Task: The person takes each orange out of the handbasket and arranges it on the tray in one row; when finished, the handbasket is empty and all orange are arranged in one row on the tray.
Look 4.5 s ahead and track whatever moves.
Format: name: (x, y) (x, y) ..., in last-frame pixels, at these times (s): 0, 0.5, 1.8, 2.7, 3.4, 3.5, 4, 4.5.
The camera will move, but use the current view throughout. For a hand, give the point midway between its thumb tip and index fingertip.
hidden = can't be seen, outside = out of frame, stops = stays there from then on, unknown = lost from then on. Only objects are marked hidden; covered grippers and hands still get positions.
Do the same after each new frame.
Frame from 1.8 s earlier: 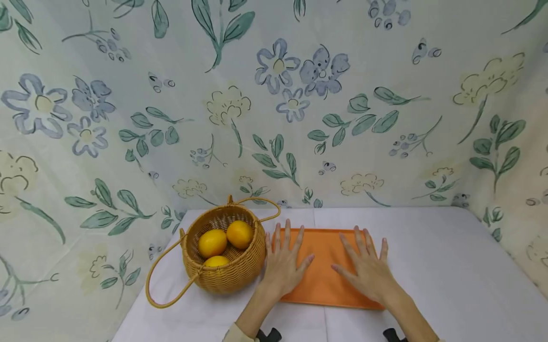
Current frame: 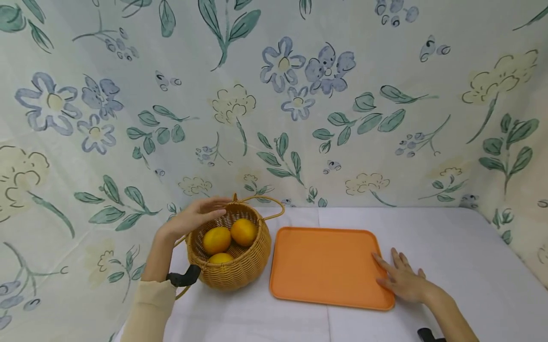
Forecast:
left hand: (231, 207) (232, 208) (245, 230) (250, 233) stops

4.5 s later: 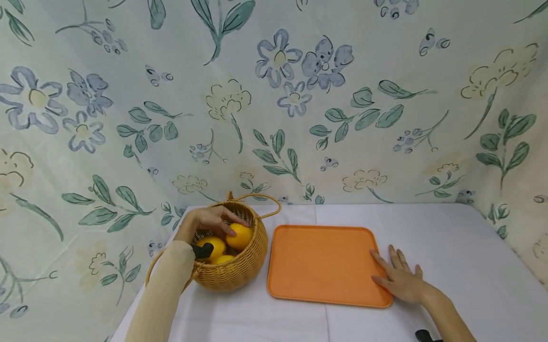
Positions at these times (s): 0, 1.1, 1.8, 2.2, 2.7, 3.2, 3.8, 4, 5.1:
yellow orange: (239, 237) (249, 183) (291, 201) (298, 223) (295, 229) (292, 229) stops
left hand: (246, 232) (251, 181) (296, 199) (306, 219) (303, 227) (300, 228) (302, 227) stops

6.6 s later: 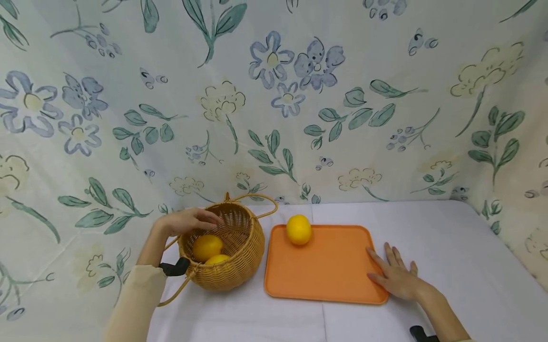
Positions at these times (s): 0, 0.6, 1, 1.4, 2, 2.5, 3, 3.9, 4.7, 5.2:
yellow orange: (207, 247) (207, 247) (207, 249) (208, 248) (207, 245) (214, 244) (217, 243) (228, 229) (266, 207) (306, 213)
left hand: (223, 226) (220, 244) (219, 247) (221, 241) (218, 243) (225, 239) (229, 238) (238, 222) (272, 200) (315, 206)

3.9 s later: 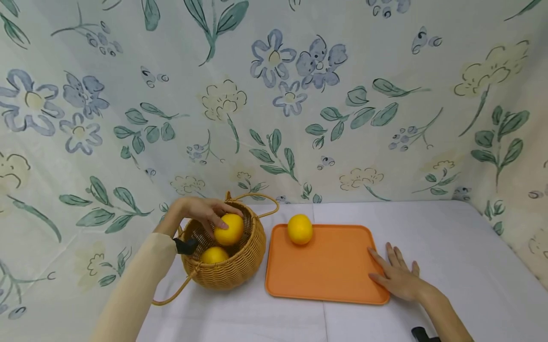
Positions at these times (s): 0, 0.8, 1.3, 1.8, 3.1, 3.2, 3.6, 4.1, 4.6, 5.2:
yellow orange: (229, 229) (267, 206) (307, 212) (327, 217) (318, 229) stops
left hand: (239, 221) (273, 200) (316, 205) (338, 211) (326, 223) (327, 223) (330, 226) (324, 226) stops

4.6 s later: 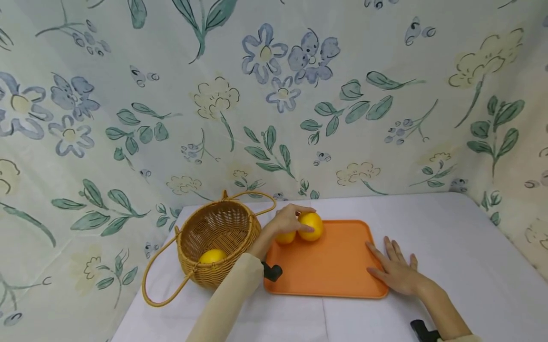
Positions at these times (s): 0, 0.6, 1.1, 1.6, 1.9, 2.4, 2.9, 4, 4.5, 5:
left hand: (320, 221) (323, 220) (292, 203) (230, 206) (225, 220) (225, 236) (226, 252) (227, 252) (221, 253) (223, 256)

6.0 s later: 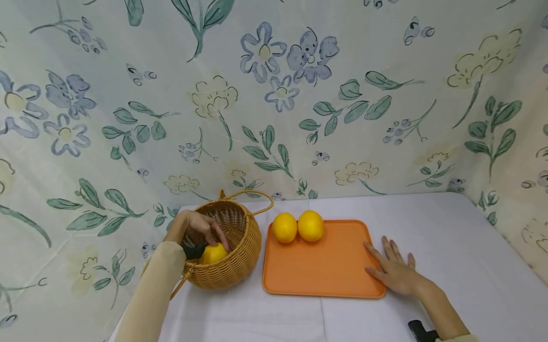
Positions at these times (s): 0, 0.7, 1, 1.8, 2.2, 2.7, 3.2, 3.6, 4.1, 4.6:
yellow orange: (213, 254) (214, 253) (218, 247) (225, 211) (229, 185) (279, 186) (333, 208) (346, 221) stops
left hand: (226, 250) (227, 250) (230, 240) (224, 203) (224, 179) (280, 177) (341, 197) (359, 212) (357, 212) (357, 219)

